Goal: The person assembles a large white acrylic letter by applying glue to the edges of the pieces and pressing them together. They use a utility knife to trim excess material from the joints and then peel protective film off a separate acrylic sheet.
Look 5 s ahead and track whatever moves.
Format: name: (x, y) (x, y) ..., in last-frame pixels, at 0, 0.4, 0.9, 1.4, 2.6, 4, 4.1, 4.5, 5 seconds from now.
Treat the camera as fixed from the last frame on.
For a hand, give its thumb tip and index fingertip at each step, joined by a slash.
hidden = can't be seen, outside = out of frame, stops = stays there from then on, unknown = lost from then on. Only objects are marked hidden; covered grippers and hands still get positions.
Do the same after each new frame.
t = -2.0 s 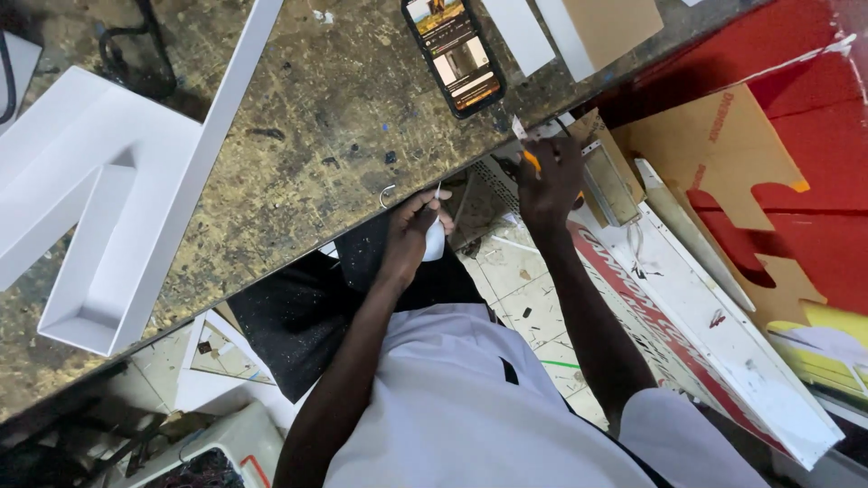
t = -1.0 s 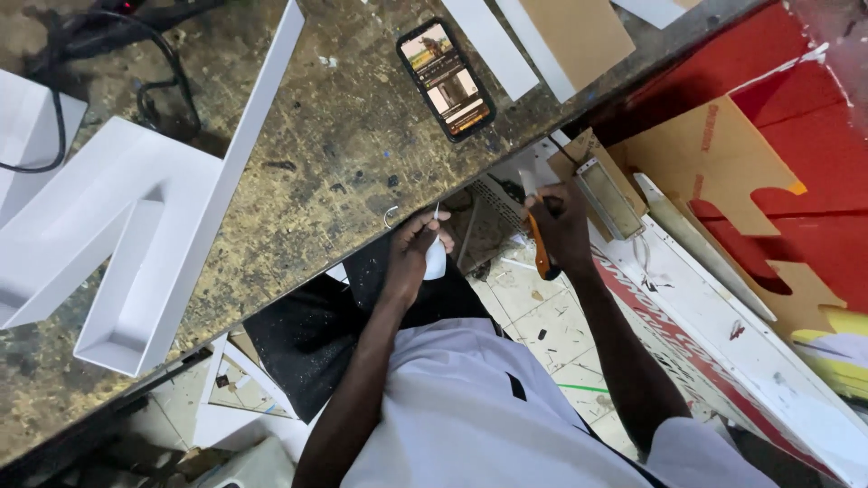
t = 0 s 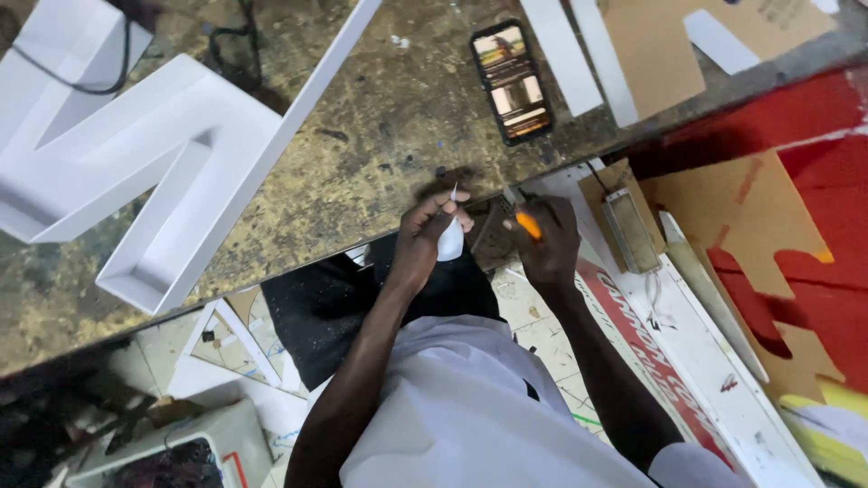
orange utility knife: (526, 222) (406, 78) (428, 103) stops
small white glue bottle: (450, 237) (363, 230) (281, 234) (187, 227) (168, 240) (172, 246) (161, 248) (148, 257) (147, 264)
large white acrylic letter: (115, 146) (115, 146) (115, 146) (115, 146) (118, 161) (124, 161) (134, 160) (145, 159) (147, 159)
left hand: (451, 205)/(469, 196) (354, 207)/(364, 186) (182, 284)/(165, 272) (168, 317)/(158, 307) (181, 310)/(173, 324) (186, 311)/(175, 320) (192, 310)/(184, 316) (203, 312)/(194, 313) (207, 314)/(198, 316)
right hand: (506, 220)/(520, 207) (371, 132)/(380, 97) (279, 260)/(274, 238) (188, 241)/(169, 206) (183, 224)/(154, 237) (186, 222)/(159, 243) (174, 221)/(150, 246) (159, 231)/(138, 257) (161, 246)/(135, 264)

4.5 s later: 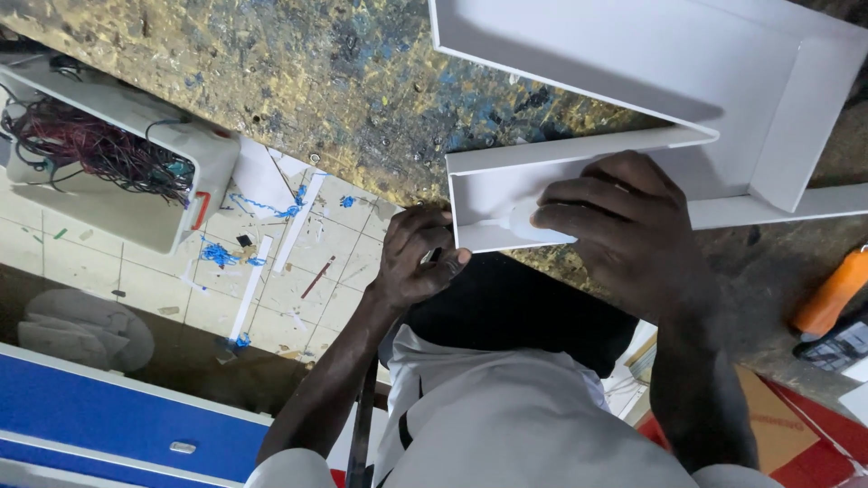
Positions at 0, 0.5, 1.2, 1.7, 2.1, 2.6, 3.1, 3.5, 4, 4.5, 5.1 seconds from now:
small white glue bottle: (540, 221) (529, 224) (538, 223) (593, 217) (609, 218) (595, 216) (679, 217) (761, 257) (780, 259) (685, 260) (683, 259)
large white acrylic letter: (617, 47) (618, 48) (624, 50) (624, 51) (624, 47) (620, 47) (622, 49) (635, 47) (624, 21) (621, 28) (617, 44)
left hand: (465, 251)/(452, 237) (465, 253)/(451, 242) (467, 255)/(447, 261) (461, 254)/(466, 249) (465, 251)/(467, 249) (493, 242)/(503, 245) (503, 248)/(505, 246) (484, 241)/(488, 237) (538, 223)/(536, 224) (520, 218)/(523, 220) (521, 225)/(529, 228)
right hand: (581, 208)/(535, 214) (558, 217)/(523, 216) (564, 206)/(535, 217) (642, 223)/(598, 210) (659, 213)/(612, 210) (632, 213)/(598, 209) (653, 223)/(688, 204) (726, 263)/(760, 230) (749, 259)/(780, 248) (666, 268)/(688, 242) (661, 259)/(691, 239)

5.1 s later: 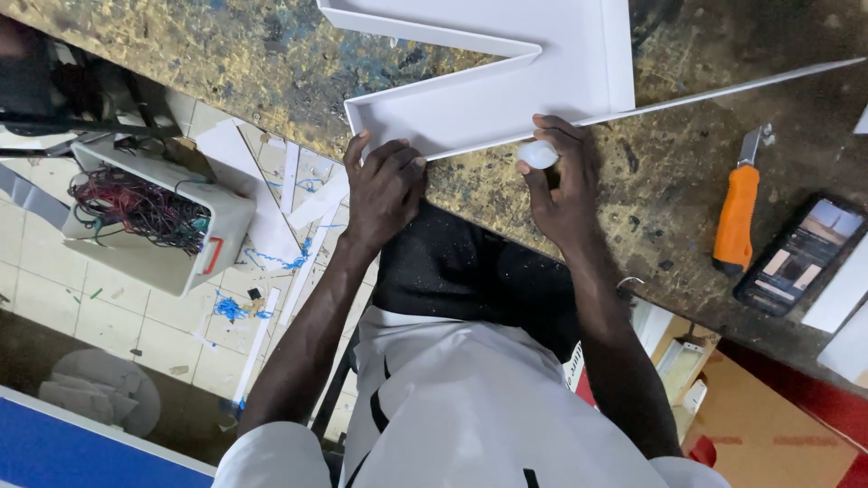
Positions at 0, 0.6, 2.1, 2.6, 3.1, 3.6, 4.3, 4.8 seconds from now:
small white glue bottle: (537, 155) (531, 157) (537, 73) (520, 68) (508, 78) (482, 86) (463, 88) (470, 82)
large white acrylic letter: (468, 14) (468, 14) outside (459, 12) (464, 23) (471, 27) (461, 34) (467, 34)
left hand: (425, 166)/(426, 161) (430, 159)/(424, 165) (466, 157)/(461, 168) (467, 166)/(460, 169) (467, 172)/(464, 178) (467, 181)/(467, 180) (460, 196)/(468, 192) (470, 193)/(466, 191)
right hand: (521, 158)/(537, 133) (515, 159)/(529, 136) (507, 82)/(516, 60) (494, 76)/(504, 56) (486, 85)/(489, 65) (455, 98)/(457, 80) (446, 95)/(445, 79) (449, 88)/(453, 73)

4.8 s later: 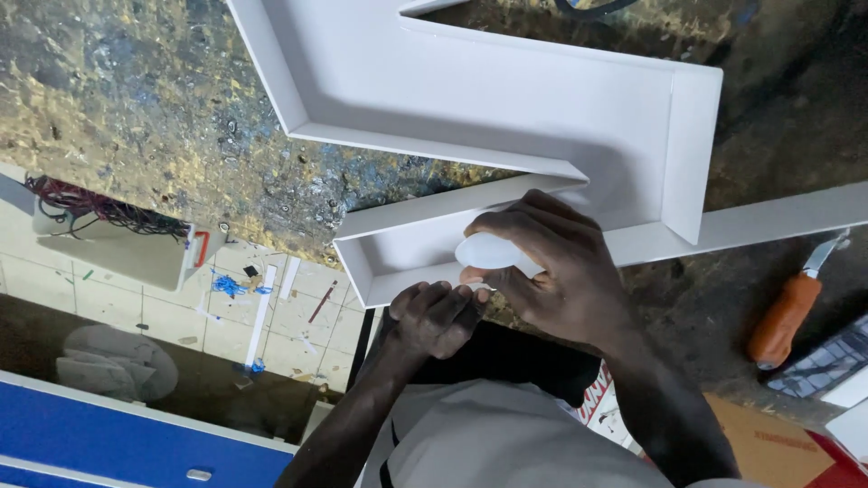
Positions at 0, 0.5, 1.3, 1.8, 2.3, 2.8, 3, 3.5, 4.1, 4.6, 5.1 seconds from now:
small white glue bottle: (495, 252) (727, 262) (643, 317) (629, 345) (637, 348) (699, 321) (712, 327) (697, 313) (742, 284) (658, 236) (655, 225)
large white acrylic letter: (481, 95) (493, 98) (498, 122) (508, 145) (507, 124) (501, 132) (498, 127) (500, 119) (485, 107) (477, 94) (475, 97)
left hand: (485, 296)/(480, 296) (479, 285)/(475, 303) (477, 274)/(468, 282) (526, 283)/(520, 284) (533, 263)/(538, 265) (538, 261)/(538, 265) (535, 258)/(536, 262) (533, 258)/(537, 259) (521, 262)/(539, 257) (542, 273)/(542, 278) (537, 275)/(544, 276)
right hand: (468, 263)/(472, 233) (710, 268)/(734, 244) (616, 315)/(643, 297) (601, 342)/(620, 323) (611, 343)/(628, 326) (670, 314)/(692, 295) (689, 317)/(706, 297) (671, 304)/(695, 285) (712, 288)/(757, 263) (615, 240)/(626, 213) (614, 224)/(632, 201)

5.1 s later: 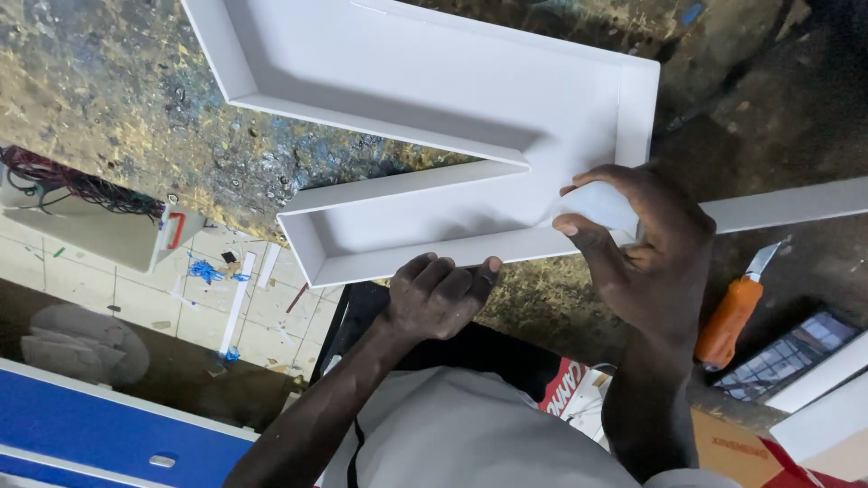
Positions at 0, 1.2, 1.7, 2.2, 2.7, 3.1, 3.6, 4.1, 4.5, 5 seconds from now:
small white glue bottle: (594, 210) (515, 227) (710, 259) (663, 337) (650, 378) (693, 206) outside (570, 325) (528, 356) (569, 276)
large white acrylic letter: (434, 79) (436, 81) (438, 80) (461, 126) (454, 112) (435, 79) (409, 118) (315, 146) (336, 89) (346, 82)
left hand: (492, 262)/(496, 263) (486, 275)/(492, 263) (482, 260)/(494, 258) (507, 278)/(496, 267) (482, 201)/(477, 171) (448, 169)/(470, 163) (377, 201)/(436, 195) (360, 261)/(369, 250) (431, 255)/(432, 250) (430, 257)/(428, 255)
right hand: (557, 209)/(573, 186) (488, 229)/(487, 208) (695, 264)/(739, 237) (627, 341)/(658, 310) (622, 387)/(634, 344) (691, 200)/(668, 157) outside (528, 335)/(546, 294) (498, 350)/(502, 336) (523, 272)/(550, 244)

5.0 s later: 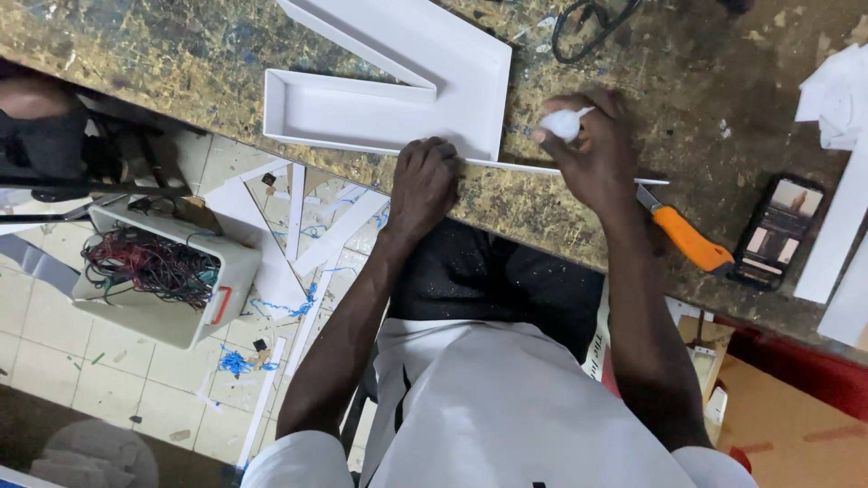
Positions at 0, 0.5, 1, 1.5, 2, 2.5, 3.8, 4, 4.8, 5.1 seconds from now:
orange utility knife: (686, 235) (686, 235) (686, 238) (657, 146) (647, 138) stops
small white glue bottle: (562, 123) (562, 101) stops
large white acrylic letter: (404, 30) (410, 33) (414, 35) (414, 39) (420, 52) (423, 54) (431, 60) (432, 64) (433, 61) (427, 57)
right hand: (530, 129)/(544, 106) (599, 128)/(632, 75) (682, 248)/(687, 219) (653, 153)/(651, 121) (493, 184)/(478, 101) (489, 166)/(486, 93) (491, 160)/(501, 122) (484, 170)/(500, 122) (485, 163)/(502, 123) (487, 164)/(502, 130)

